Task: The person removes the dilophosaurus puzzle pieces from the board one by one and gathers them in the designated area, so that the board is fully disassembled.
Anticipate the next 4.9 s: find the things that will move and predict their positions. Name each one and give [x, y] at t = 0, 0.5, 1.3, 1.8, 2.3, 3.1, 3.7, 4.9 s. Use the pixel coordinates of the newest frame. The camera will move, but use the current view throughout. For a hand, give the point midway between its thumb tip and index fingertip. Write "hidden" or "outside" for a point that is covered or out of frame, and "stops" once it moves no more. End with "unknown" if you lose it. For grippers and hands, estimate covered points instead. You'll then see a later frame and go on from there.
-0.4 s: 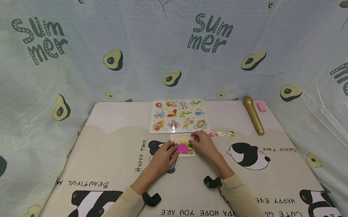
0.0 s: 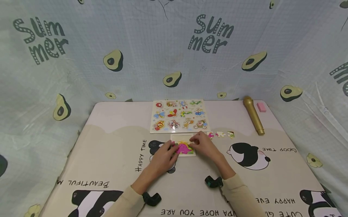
yellow-orange and green puzzle piece: [188, 145] [188, 145] [189, 144] [189, 144] [189, 143] [191, 141] [204, 134] [227, 138]
right hand: [187, 143] [188, 144] [188, 143] [187, 142] [188, 141] [192, 137] [206, 131] [230, 135]

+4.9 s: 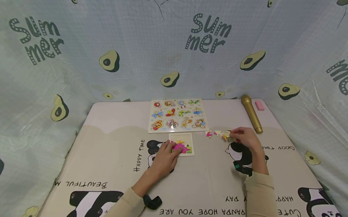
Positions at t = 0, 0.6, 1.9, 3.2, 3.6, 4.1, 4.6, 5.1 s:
right hand: [229, 134] [232, 138] [231, 137] [198, 131] [190, 136] [182, 141] stops

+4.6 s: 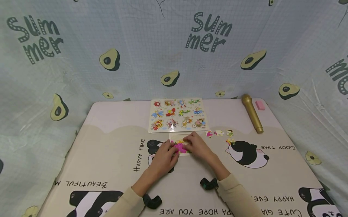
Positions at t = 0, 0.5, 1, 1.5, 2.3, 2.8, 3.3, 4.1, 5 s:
magenta and yellow puzzle piece: [181, 144] [181, 144] [181, 143] [186, 139] [198, 134] [206, 136] [214, 136] [219, 140] [221, 142]
right hand: [181, 144] [181, 143] [181, 141] [186, 136] [198, 132] [206, 133] [215, 133] [220, 138] [222, 137]

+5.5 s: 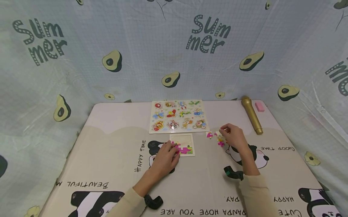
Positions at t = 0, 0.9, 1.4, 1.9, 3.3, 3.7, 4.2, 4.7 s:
right hand: [218, 130] [194, 127] [183, 133] [177, 138] [175, 143] [175, 143] [175, 141] [178, 138]

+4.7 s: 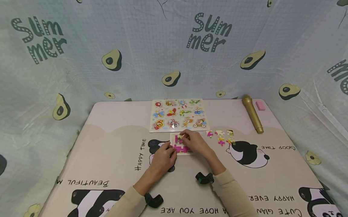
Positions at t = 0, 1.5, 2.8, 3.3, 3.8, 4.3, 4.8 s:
magenta and cream puzzle piece: [178, 139] [208, 137] [211, 140] stops
left hand: [174, 151] [174, 151] [174, 151] [174, 151] [175, 151] [179, 152] [181, 153]
right hand: [179, 137] [209, 136] [210, 139] [198, 137] [191, 141] [187, 148] [187, 150]

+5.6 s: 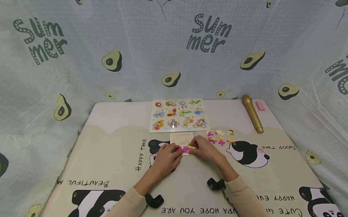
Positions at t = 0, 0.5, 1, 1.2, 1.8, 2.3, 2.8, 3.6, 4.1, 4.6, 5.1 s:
green and magenta corner puzzle piece: [190, 148] [190, 148] [190, 149] [191, 148] [202, 144] [216, 143] [227, 146] [233, 149] stops
right hand: [188, 149] [187, 147] [188, 146] [190, 146] [201, 143] [214, 141] [226, 140] [234, 148] [234, 149] [234, 149] [232, 141]

